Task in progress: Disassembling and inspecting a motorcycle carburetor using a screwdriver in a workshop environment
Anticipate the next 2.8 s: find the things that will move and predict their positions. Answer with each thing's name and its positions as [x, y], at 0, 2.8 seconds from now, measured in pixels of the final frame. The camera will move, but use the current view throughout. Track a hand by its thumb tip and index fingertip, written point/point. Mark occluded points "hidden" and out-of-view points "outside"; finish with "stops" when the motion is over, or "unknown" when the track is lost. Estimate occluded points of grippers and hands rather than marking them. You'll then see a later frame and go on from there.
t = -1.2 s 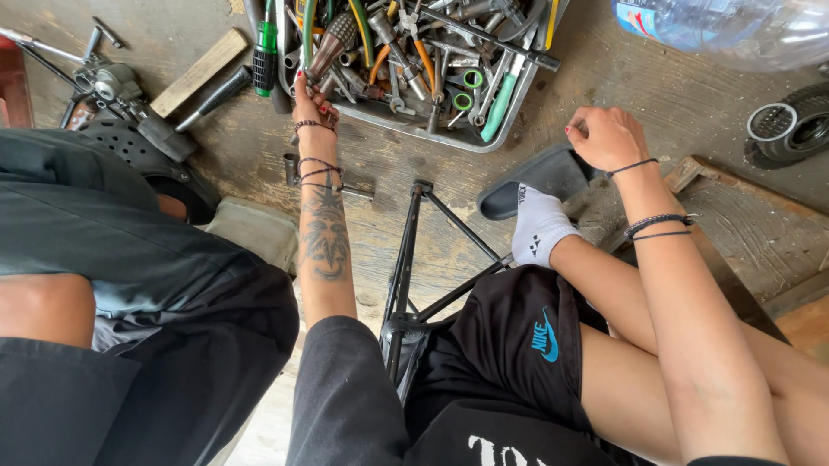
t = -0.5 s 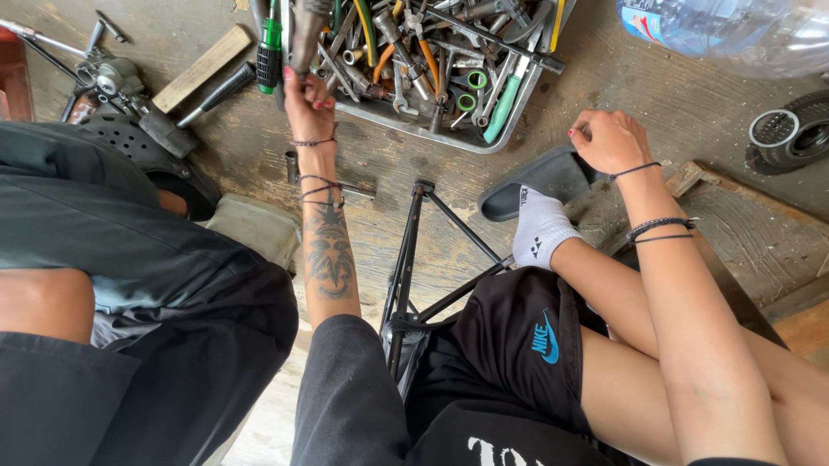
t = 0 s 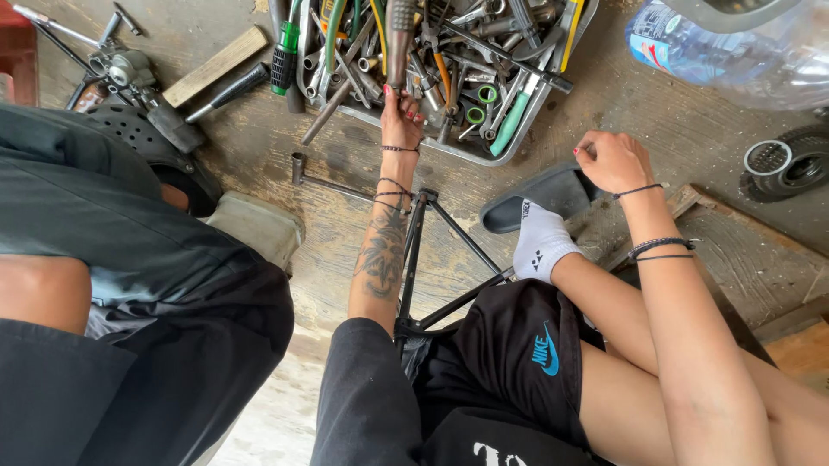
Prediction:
brown ribbed-handle driver tool: [399, 36] [398, 93]
left hand: [385, 88]/[404, 91] outside
right hand: [580, 150]/[579, 154] outside

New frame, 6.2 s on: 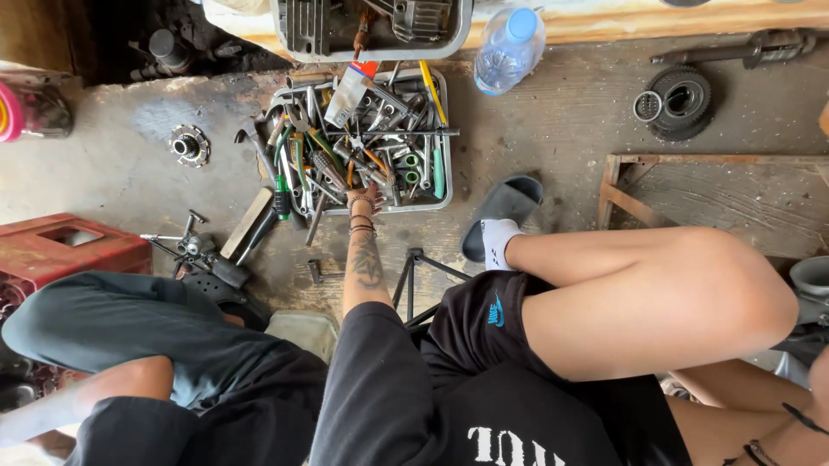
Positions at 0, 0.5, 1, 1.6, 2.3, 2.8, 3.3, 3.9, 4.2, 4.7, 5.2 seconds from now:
grey metal carburetor: hidden hidden outside outside outside outside outside [828, 306] [824, 288] outside outside
left hand: [376, 181]/[373, 189] [395, 171]/[392, 175] [406, 184]/[408, 182] [367, 49]/[369, 59] [381, 44]/[373, 56] outside [544, 156]/[556, 139] [641, 201]/[649, 188] [499, 106]/[499, 99] [332, 66]/[328, 61] [337, 50]/[324, 37]

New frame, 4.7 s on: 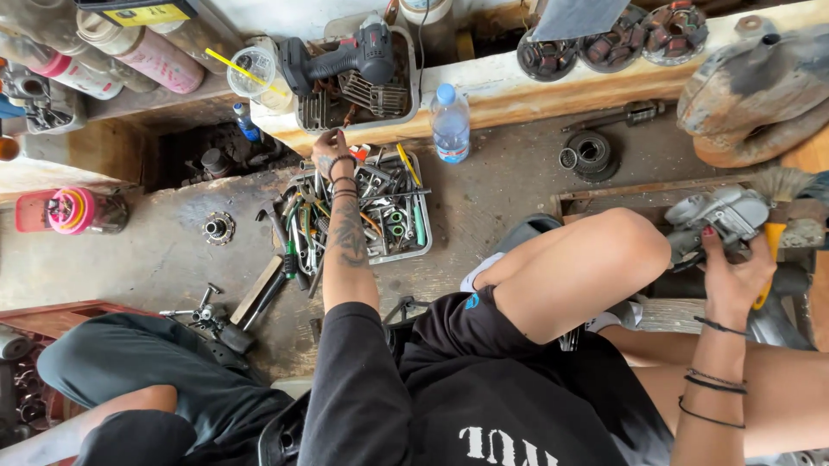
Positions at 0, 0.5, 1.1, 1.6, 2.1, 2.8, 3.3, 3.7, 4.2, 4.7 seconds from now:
grey metal carburetor: [716, 224] [719, 226] [716, 225] [714, 228] [703, 223] [703, 220] [711, 225] [716, 240] outside outside
left hand: [341, 132]/[338, 131] [344, 125]/[336, 119] [366, 139]/[367, 129] [418, 125]/[425, 117] [540, 103]/[552, 87] [712, 212]/[699, 180] [682, 226]/[702, 187] [689, 239]/[721, 189] outside outside
right hand: [709, 229]/[730, 224] [712, 230]/[729, 230] [715, 222]/[728, 239] [707, 231]/[736, 229] [704, 230]/[729, 231] [701, 221]/[723, 225] [720, 231]/[752, 228] [712, 250]/[735, 242] [817, 347]/outside outside

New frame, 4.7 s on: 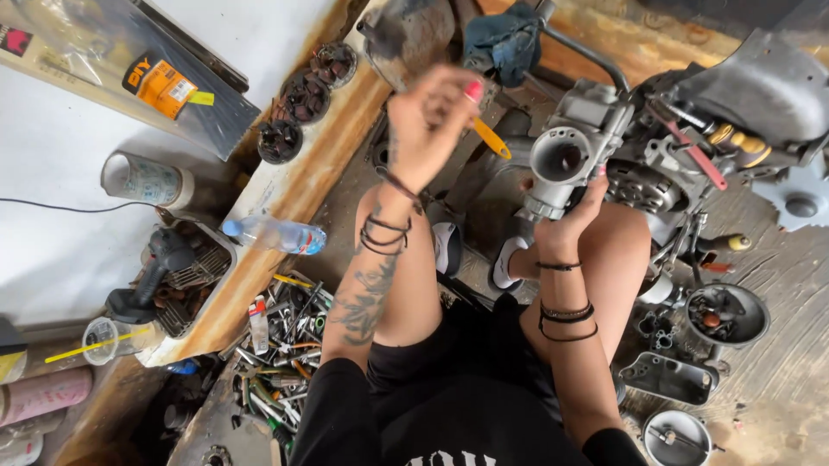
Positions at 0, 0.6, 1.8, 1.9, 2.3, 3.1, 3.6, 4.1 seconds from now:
grey metal carburetor: [578, 146] [543, 129] [550, 159] [546, 155] [546, 185] [560, 181] [577, 222] [608, 257]
yellow and black handled screwdriver: [719, 135] [719, 135] [719, 135] [719, 135] [719, 135] outside [761, 301] [690, 314]
left hand: [474, 91]/[481, 85] [536, 170]/[521, 98] [511, 149]/[556, 150] [508, 139]/[555, 140] [537, 210]/[537, 188] [542, 217]/[552, 146] [564, 214]/[558, 202] [589, 307]/[583, 219]
right hand: [602, 168]/[572, 156] [565, 149]/[598, 124] [737, 247]/[738, 237] [745, 246]/[743, 237] [783, 153]/[755, 207] outside/[808, 208] outside/[815, 299] [594, 296]/[664, 250]

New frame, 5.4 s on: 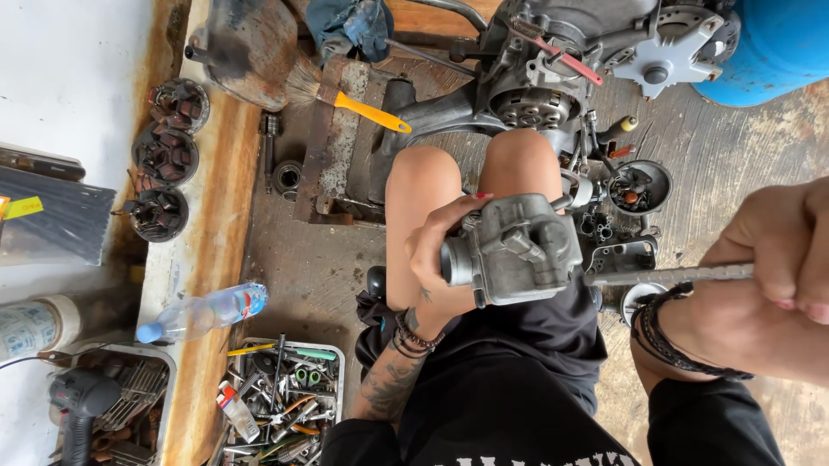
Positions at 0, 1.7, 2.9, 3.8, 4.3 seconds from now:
grey metal carburetor: [513, 251] [524, 242] [523, 137] [538, 129] [539, 137]
yellow and black handled screwdriver: hidden [667, 250] [713, 212] [648, 224] [634, 229]
left hand: [486, 231]/[481, 201] [528, 268]/[506, 195] [524, 168]/[520, 85] [543, 156]/[552, 98] [553, 137]/[543, 119]

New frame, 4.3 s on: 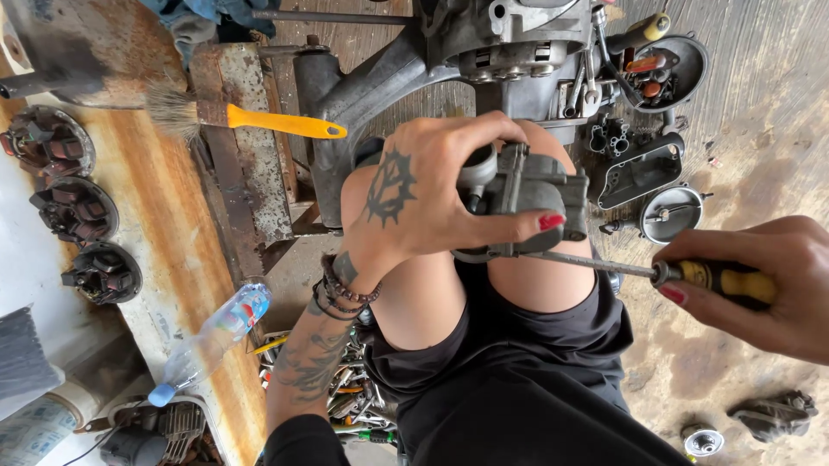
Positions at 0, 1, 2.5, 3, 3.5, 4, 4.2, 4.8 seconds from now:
grey metal carburetor: [525, 198] [530, 197] [527, 184] [522, 182] [523, 179] [530, 177] [527, 182] [519, 180]
yellow and black handled screwdriver: [674, 273] [664, 268] [649, 275] [656, 283] [665, 271] [672, 285] [677, 285] [659, 287]
left hand: [547, 215]/[527, 148] [555, 216]/[523, 154] [551, 147]/[524, 140] [541, 148]/[509, 140] [547, 137]/[525, 139] [543, 145]/[528, 138] [545, 151]/[530, 144] [519, 149]/[500, 147]
right hand: [666, 291]/[661, 268] [664, 284]/[651, 263] [636, 291]/[637, 289] [638, 291]/[650, 314] [645, 282]/[650, 305] [653, 293]/[660, 324] [653, 295]/[682, 339] [637, 305]/[649, 300]

